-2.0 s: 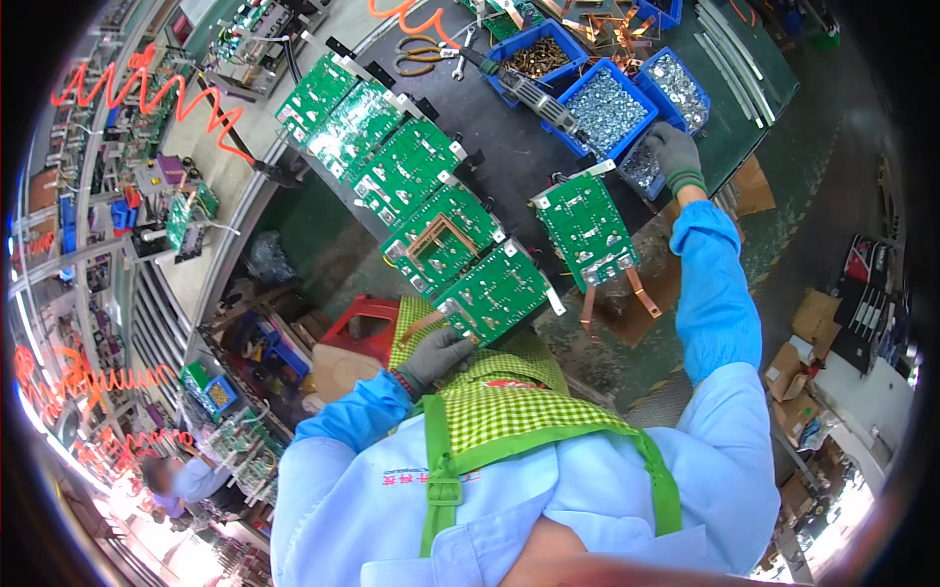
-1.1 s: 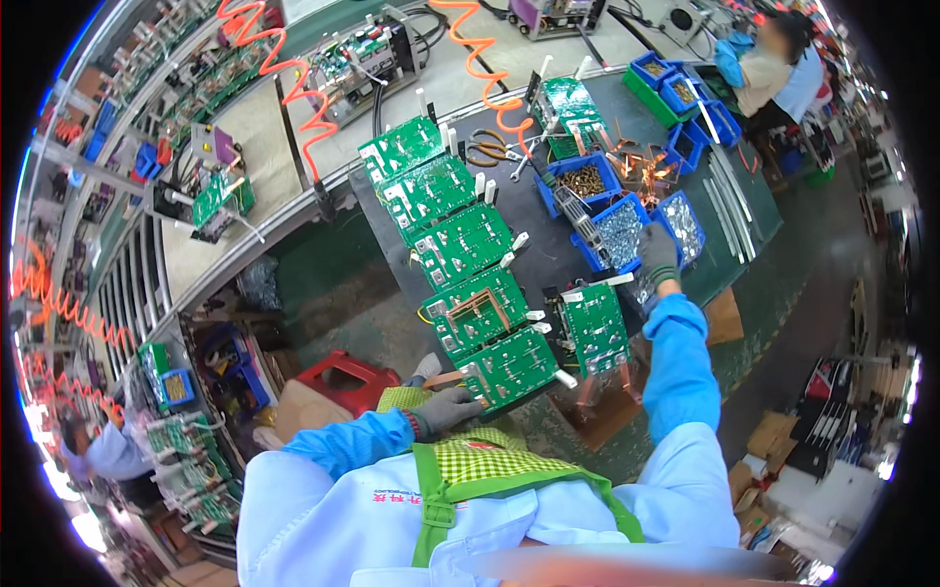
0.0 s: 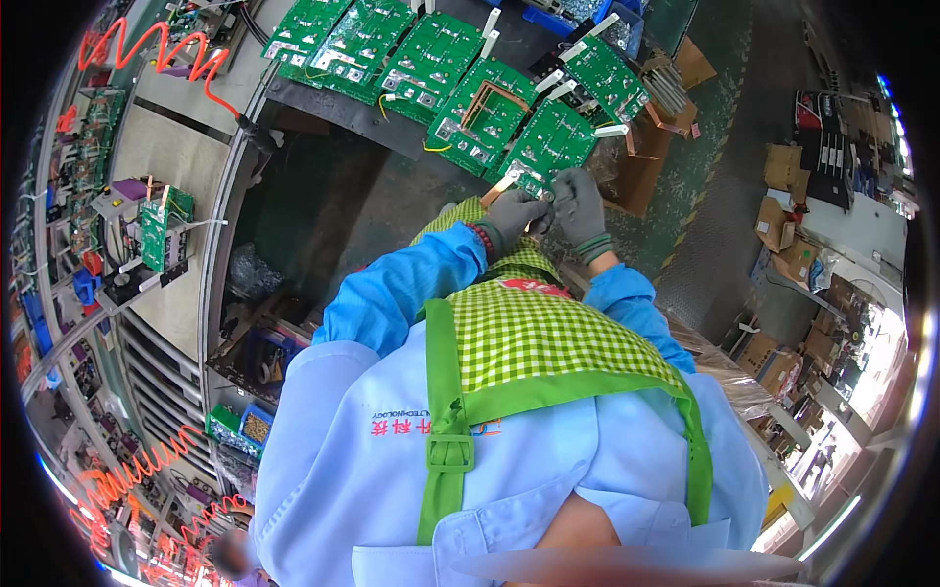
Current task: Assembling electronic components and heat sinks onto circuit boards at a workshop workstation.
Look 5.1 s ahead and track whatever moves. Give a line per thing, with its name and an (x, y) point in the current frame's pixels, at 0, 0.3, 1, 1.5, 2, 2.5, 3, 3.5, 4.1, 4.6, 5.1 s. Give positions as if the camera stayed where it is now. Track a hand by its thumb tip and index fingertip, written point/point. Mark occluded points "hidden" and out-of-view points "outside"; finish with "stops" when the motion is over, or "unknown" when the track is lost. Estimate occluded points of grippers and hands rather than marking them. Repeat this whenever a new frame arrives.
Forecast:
right hand: (558, 188)/(563, 179) (555, 200)/(559, 192) (553, 204)/(556, 195) (553, 196)/(553, 183) (551, 188)/(552, 178) (560, 191)/(563, 182) (561, 197)/(565, 188) (555, 197)/(557, 191) (553, 196)/(562, 192) (557, 202)/(564, 191) (559, 207)/(565, 191)

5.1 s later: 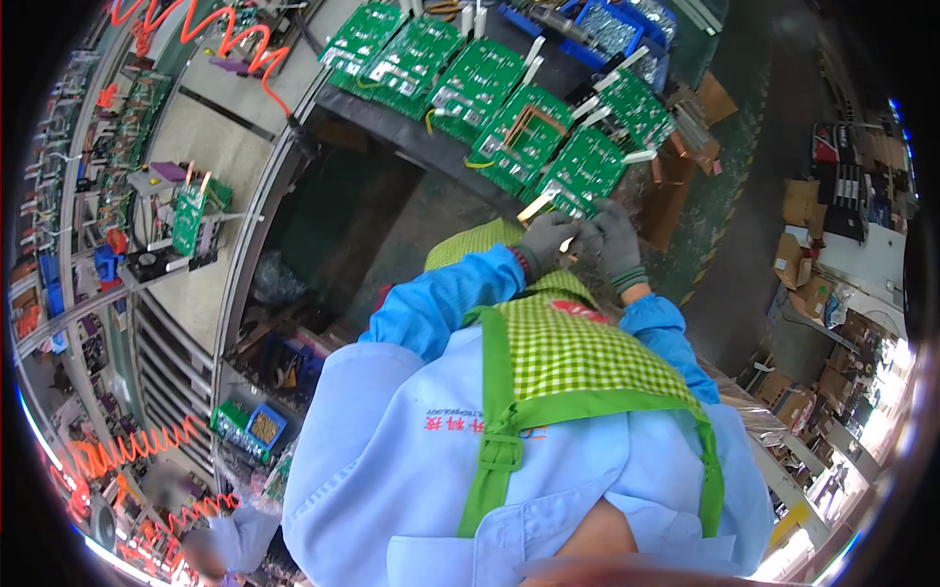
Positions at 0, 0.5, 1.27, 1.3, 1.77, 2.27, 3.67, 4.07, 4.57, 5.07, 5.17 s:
bent copper strip: hidden hidden hidden hidden (548, 151) (557, 179) (520, 204) (517, 211) (504, 221) stops
left hand: (577, 230)/(577, 231) (565, 234)/(570, 232) (457, 175)/(466, 172) (458, 173)/(467, 171) (494, 203)/(500, 206) (511, 192)/(517, 194) (515, 186)/(525, 190) (527, 190)/(529, 204) (516, 193)/(515, 213) (511, 201)/(513, 210) (511, 200)/(513, 208)
right hand: (586, 228)/(592, 213) (614, 192)/(624, 194) (532, 142)/(523, 132) (534, 141)/(525, 132) (569, 129)/(580, 133) (580, 168)/(583, 172) (523, 195)/(520, 207) (557, 203)/(558, 201) (663, 70)/(661, 62) (636, 78)/(633, 75) (641, 76)/(638, 74)

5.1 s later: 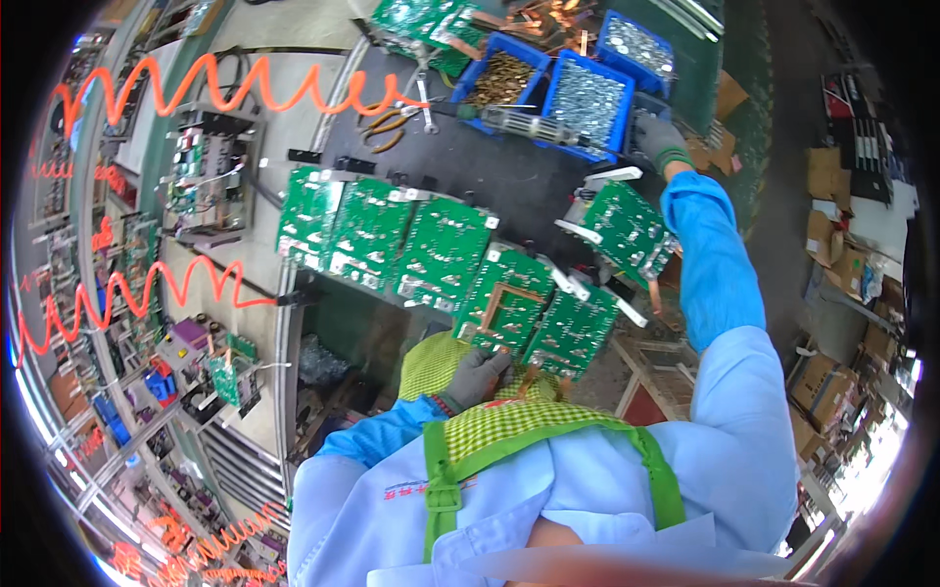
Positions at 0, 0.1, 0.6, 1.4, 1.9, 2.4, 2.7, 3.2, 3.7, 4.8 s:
bent copper strip: (499, 373) (495, 375) (501, 374) (503, 369) (507, 360) stops
left hand: (506, 356)/(509, 361) (506, 355)/(510, 360) (509, 357)/(513, 362) (514, 350)/(519, 353) (517, 342)/(522, 345) (517, 343)/(524, 340) (520, 342)/(525, 336) (522, 343)/(524, 338) stops
right hand: (641, 137)/(638, 131) (647, 135)/(644, 129) (604, 116)/(593, 111) (636, 98)/(635, 88) (528, 351)/(518, 340) (527, 356)/(519, 340) (521, 343)/(525, 332) (519, 346)/(518, 341) (522, 343)/(519, 333) (521, 340)/(526, 334)

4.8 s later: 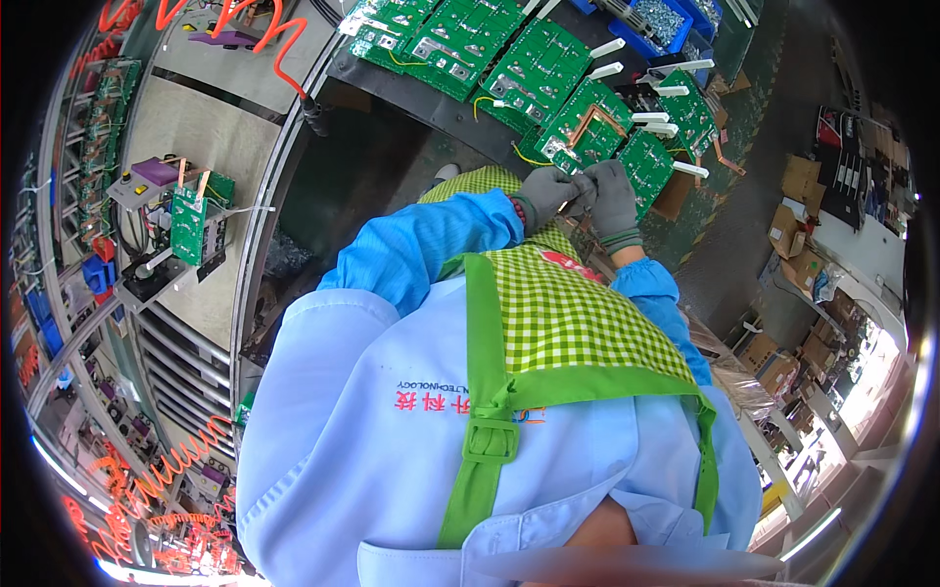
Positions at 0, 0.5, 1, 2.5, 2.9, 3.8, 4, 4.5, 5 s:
left hand: (581, 190)/(577, 191) (578, 191)/(577, 192) (581, 190)/(575, 192) (566, 198)/(565, 192) (567, 188)/(571, 192) (560, 193)/(566, 190) (504, 192)/(512, 183) (498, 147)/(509, 160) (524, 145)/(527, 147)
right hand: (583, 179)/(589, 174) (583, 180)/(591, 176) (582, 180)/(591, 176) (575, 181)/(578, 178) (576, 181)/(582, 173) (591, 166)/(605, 156) (606, 143)/(621, 130) (622, 136)/(623, 126) (625, 141)/(630, 137)

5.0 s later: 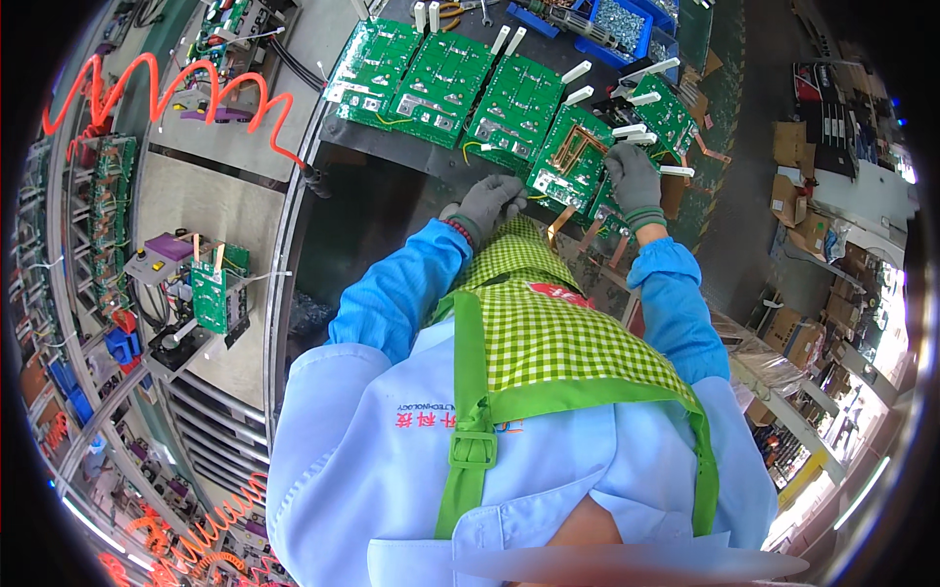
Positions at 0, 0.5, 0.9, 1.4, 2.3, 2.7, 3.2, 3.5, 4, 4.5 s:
bent copper strip: (585, 141) (557, 186) (552, 207) (544, 208) (529, 201) (528, 203) (522, 204) (526, 199) (527, 201) (533, 191)
left hand: (517, 180)/(521, 181) (532, 177)/(540, 183) (533, 177)/(541, 184) (544, 193)/(550, 192) (537, 200)/(534, 211) (532, 200)/(531, 212) (530, 204)/(532, 211) (534, 198)/(533, 208) stops
right hand: (611, 157)/(615, 152) (583, 224)/(572, 218) (575, 230)/(563, 232) (560, 221)/(555, 224) (691, 62)/(690, 58) (647, 61)/(645, 60) (659, 57)/(658, 55) (617, 36)/(605, 26) (625, 40)/(621, 36) (612, 116)/(606, 101)

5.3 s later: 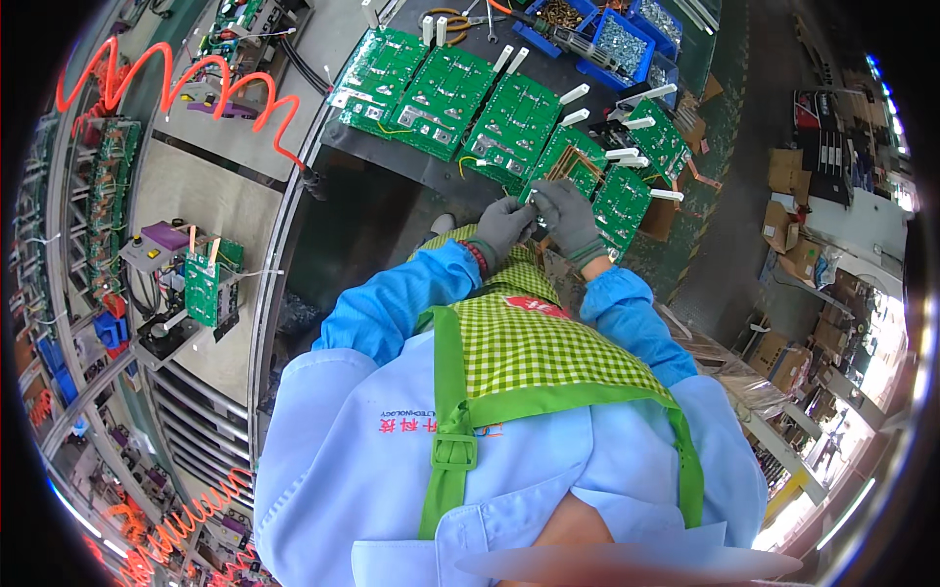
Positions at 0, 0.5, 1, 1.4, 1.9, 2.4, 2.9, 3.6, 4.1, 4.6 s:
bent copper strip: hidden hidden hidden hidden hidden hidden (575, 162) (572, 160) (565, 194) (553, 186)
thin white wire: hidden hidden hidden hidden hidden hidden hidden (492, 167) (486, 165) (507, 193)
left hand: (534, 211)/(533, 217) (535, 213)/(536, 218) (537, 213)/(539, 216) (537, 214)/(539, 216) (539, 217)/(545, 215) (540, 213)/(541, 214) (487, 200)/(494, 191) (514, 178)/(519, 179) (483, 175)/(490, 170) (478, 185)/(482, 187)
right hand: (539, 201)/(536, 188) (540, 210)/(537, 196) (540, 205)/(541, 197) (540, 205)/(542, 196) (536, 204)/(547, 197) (538, 212)/(546, 201) (596, 180)/(606, 172) (612, 183)/(615, 178) (591, 199)/(595, 196) (569, 199)/(575, 197)

